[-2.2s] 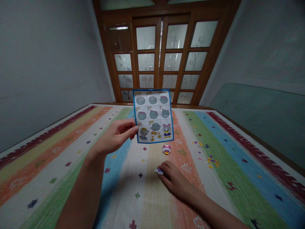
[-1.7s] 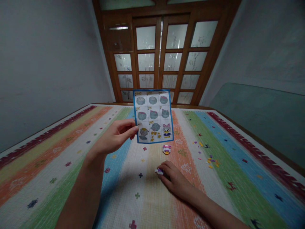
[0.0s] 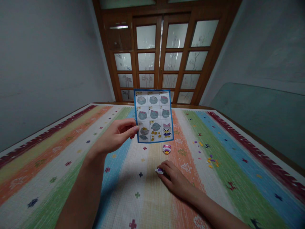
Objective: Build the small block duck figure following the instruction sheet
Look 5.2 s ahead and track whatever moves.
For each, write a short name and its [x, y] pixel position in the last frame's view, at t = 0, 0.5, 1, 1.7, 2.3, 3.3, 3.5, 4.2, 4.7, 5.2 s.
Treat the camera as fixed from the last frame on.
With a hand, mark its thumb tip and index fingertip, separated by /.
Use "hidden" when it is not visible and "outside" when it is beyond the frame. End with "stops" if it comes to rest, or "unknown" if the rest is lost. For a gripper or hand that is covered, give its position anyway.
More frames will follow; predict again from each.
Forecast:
blue-bordered instruction sheet: [154, 116] [153, 117] [153, 117] [151, 117] [150, 117] [152, 119] [150, 124] [167, 114] [172, 113] [173, 112]
block duck head with pink bow and yellow beak: [166, 149] [166, 149] [166, 149] [166, 149] [165, 155] [166, 162] [183, 146] [203, 116] [210, 117] [211, 123]
white and purple block duck body: [159, 171] [160, 171] [160, 171] [161, 171] [161, 171] [172, 151] [174, 146] [187, 123] [191, 126] [193, 131]
left hand: [141, 128]/[135, 137] [141, 129]/[135, 137] [140, 129]/[134, 137] [139, 128]/[133, 137] [140, 127]/[133, 137] [141, 128]/[134, 136] [144, 127]/[136, 133] [158, 121]/[150, 128] [157, 122]/[151, 129] [157, 122]/[148, 131]
right hand: [160, 175]/[157, 172] [160, 175]/[157, 172] [161, 175]/[157, 171] [165, 162]/[163, 155] [163, 159]/[160, 147] [164, 165]/[160, 154] [173, 150]/[172, 138] [191, 124]/[188, 110] [193, 129]/[197, 110] [192, 135]/[200, 113]

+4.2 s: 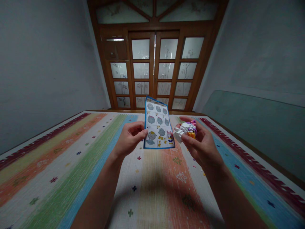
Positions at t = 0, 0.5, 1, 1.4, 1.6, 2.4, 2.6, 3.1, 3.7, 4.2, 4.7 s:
block duck head with pink bow and yellow beak: [189, 130] [194, 131] [195, 137] [192, 137] [192, 137] [191, 137] [191, 136] [191, 136] [189, 135] [186, 133] [183, 133]
white and purple block duck body: [179, 132] [182, 136] [183, 141] [182, 141] [182, 141] [182, 140] [182, 140] [182, 140] [179, 138] [174, 136] [173, 139]
left hand: [151, 132]/[143, 138] [149, 133]/[144, 140] [149, 133]/[140, 143] [148, 133]/[141, 144] [148, 134]/[140, 144] [149, 134]/[142, 144] [149, 134]/[141, 144] [148, 134]/[141, 144] [156, 136]/[146, 124] [166, 142]/[170, 133] [171, 145]/[171, 138]
right hand: [181, 134]/[179, 120] [184, 139]/[186, 121] [183, 146]/[189, 124] [182, 144]/[188, 124] [182, 144]/[187, 125] [182, 144]/[186, 124] [182, 144]/[187, 125] [181, 144]/[186, 124] [178, 143]/[184, 124] [175, 140]/[180, 123] [177, 141]/[177, 123]

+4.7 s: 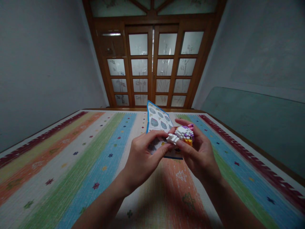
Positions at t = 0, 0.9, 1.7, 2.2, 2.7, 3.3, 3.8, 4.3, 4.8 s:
blue-bordered instruction sheet: [162, 128] [160, 128] [158, 127] [156, 123] [158, 117] [157, 118] [164, 116] [175, 109] [174, 110]
block duck head with pink bow and yellow beak: [185, 135] [190, 139] [190, 139] [179, 131] [172, 123] [174, 120] [182, 117] [192, 115] [192, 115]
white and purple block duck body: [173, 139] [175, 142] [175, 145] [168, 135] [163, 124] [161, 123] [160, 125] [146, 130] [156, 146]
left hand: [170, 145]/[171, 138] [174, 149]/[171, 141] [174, 153]/[172, 142] [167, 143]/[167, 132] [162, 128]/[163, 123] [161, 126]/[161, 122] [159, 127]/[158, 122] [144, 133]/[147, 128] [151, 152]/[157, 143]
right hand: [177, 141]/[177, 121] [180, 149]/[184, 132] [202, 142]/[183, 125] [191, 130]/[177, 122] [178, 117]/[172, 120] [178, 113]/[172, 118] [190, 110]/[182, 113] [201, 110]/[193, 109] [201, 110]/[193, 109]

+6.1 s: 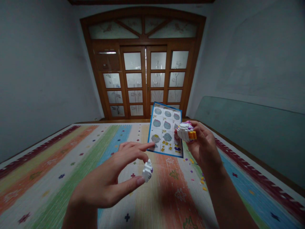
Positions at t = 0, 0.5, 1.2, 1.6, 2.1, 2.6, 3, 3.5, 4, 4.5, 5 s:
white and purple block duck body: [147, 170] [146, 174] [145, 177] [145, 178] [145, 185] [145, 188] stops
left hand: [141, 179]/[152, 165] [139, 182]/[152, 166] [139, 186]/[149, 168] [138, 187]/[147, 170] [133, 194]/[146, 174] [134, 199]/[148, 178] [133, 197]/[146, 177] [132, 198]/[145, 178] stops

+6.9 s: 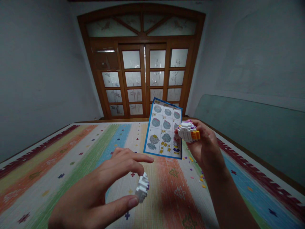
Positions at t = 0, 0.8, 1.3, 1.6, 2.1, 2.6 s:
blue-bordered instruction sheet: [164, 128] [164, 129] [154, 139] [152, 172] stops
block duck head with pink bow and yellow beak: [188, 132] [187, 133] [162, 139] [155, 165] [167, 136] [161, 132]
white and purple block duck body: [142, 188] [148, 169] [147, 154] [145, 148] [145, 136] [147, 134]
left hand: [131, 197]/[146, 175] [141, 180]/[149, 162] [148, 162]/[151, 152] [145, 155]/[147, 141] [148, 140]/[146, 135] [149, 139]/[146, 132]
right hand: [198, 127]/[187, 124] [196, 127]/[185, 125] [164, 136]/[161, 138] [152, 159]/[153, 165] [170, 132]/[164, 135] [168, 128]/[161, 126]

